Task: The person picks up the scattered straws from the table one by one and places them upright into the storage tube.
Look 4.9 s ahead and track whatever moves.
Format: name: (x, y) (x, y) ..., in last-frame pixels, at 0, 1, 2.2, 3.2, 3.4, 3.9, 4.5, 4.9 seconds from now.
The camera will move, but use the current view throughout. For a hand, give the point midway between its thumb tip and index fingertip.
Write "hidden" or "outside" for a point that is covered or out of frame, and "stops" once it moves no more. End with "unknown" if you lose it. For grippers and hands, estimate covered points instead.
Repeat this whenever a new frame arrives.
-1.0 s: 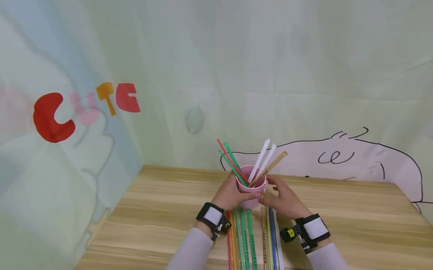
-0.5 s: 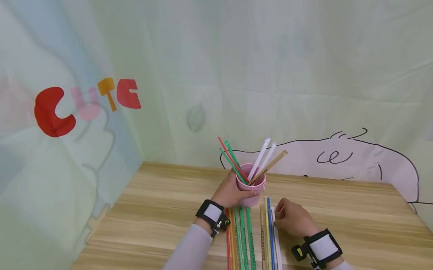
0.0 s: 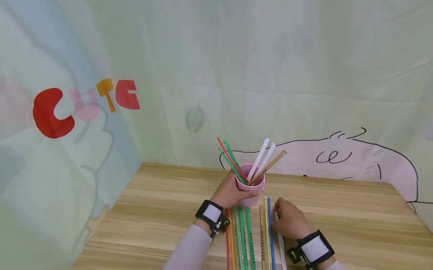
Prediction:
white wrapped straw: (281, 244) (290, 223) (266, 173) stops
left hand: (244, 178) (244, 179) (245, 179) (243, 179) (242, 179) (241, 179) (243, 179) (233, 180)
right hand: (264, 216) (279, 192) (269, 161) (264, 166) (259, 169) (238, 178) stops

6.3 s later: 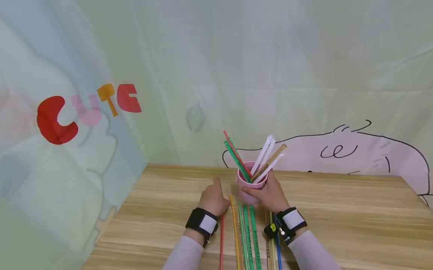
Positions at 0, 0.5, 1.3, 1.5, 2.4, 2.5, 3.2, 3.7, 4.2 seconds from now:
red straw: (222, 236) (208, 205) (212, 156) (220, 160) (232, 162) stops
left hand: (214, 190) (190, 161) (178, 139) (190, 143) (217, 151) (221, 153) (250, 173) (252, 175) (252, 176)

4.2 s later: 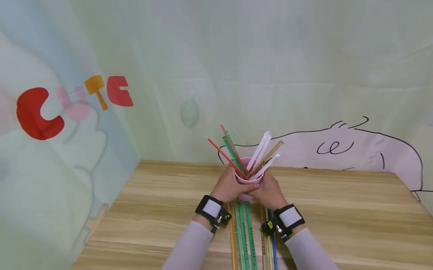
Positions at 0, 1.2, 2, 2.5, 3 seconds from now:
blue straw: (274, 238) (272, 230) (284, 223) (294, 191) (292, 151)
right hand: (239, 175) (261, 208) (269, 196) (294, 160) (296, 141)

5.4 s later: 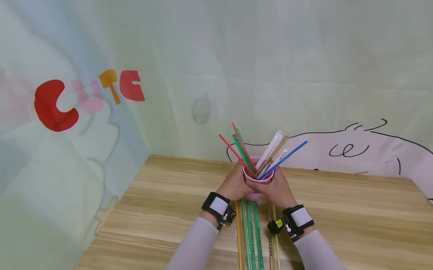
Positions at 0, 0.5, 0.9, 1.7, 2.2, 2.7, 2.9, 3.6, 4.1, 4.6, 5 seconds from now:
orange straw: (239, 234) (239, 234) (239, 234) (231, 229) (221, 216) (224, 176) (222, 154) (234, 158) (238, 155) stops
left hand: (253, 172) (250, 175) (229, 188) (225, 194) (215, 178) (202, 149) (196, 137) (220, 149) (230, 152) (238, 159) (255, 170)

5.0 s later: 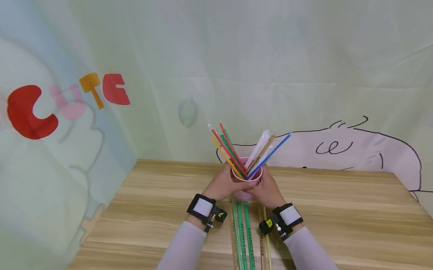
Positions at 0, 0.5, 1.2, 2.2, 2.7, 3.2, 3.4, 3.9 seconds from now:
pale yellow straw: (267, 236) (267, 236) (267, 236) (273, 236) (279, 227) (286, 206) (290, 177) (289, 151)
right hand: (236, 170) (237, 172) (237, 174) (256, 209) (265, 199) (279, 174) (293, 155) (292, 139)

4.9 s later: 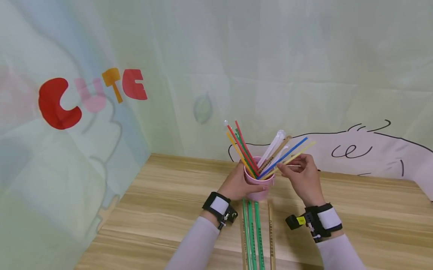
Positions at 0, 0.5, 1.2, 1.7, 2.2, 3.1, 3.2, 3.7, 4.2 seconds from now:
brown paper-wrapped straw: (244, 235) (244, 235) (244, 235) (244, 235) (244, 235) (238, 234) (238, 235) (235, 232) (228, 205)
left hand: (253, 171) (253, 171) (252, 172) (250, 174) (236, 182) (235, 200) (235, 200) (228, 189) (211, 162)
right hand: (277, 159) (266, 163) (247, 171) stops

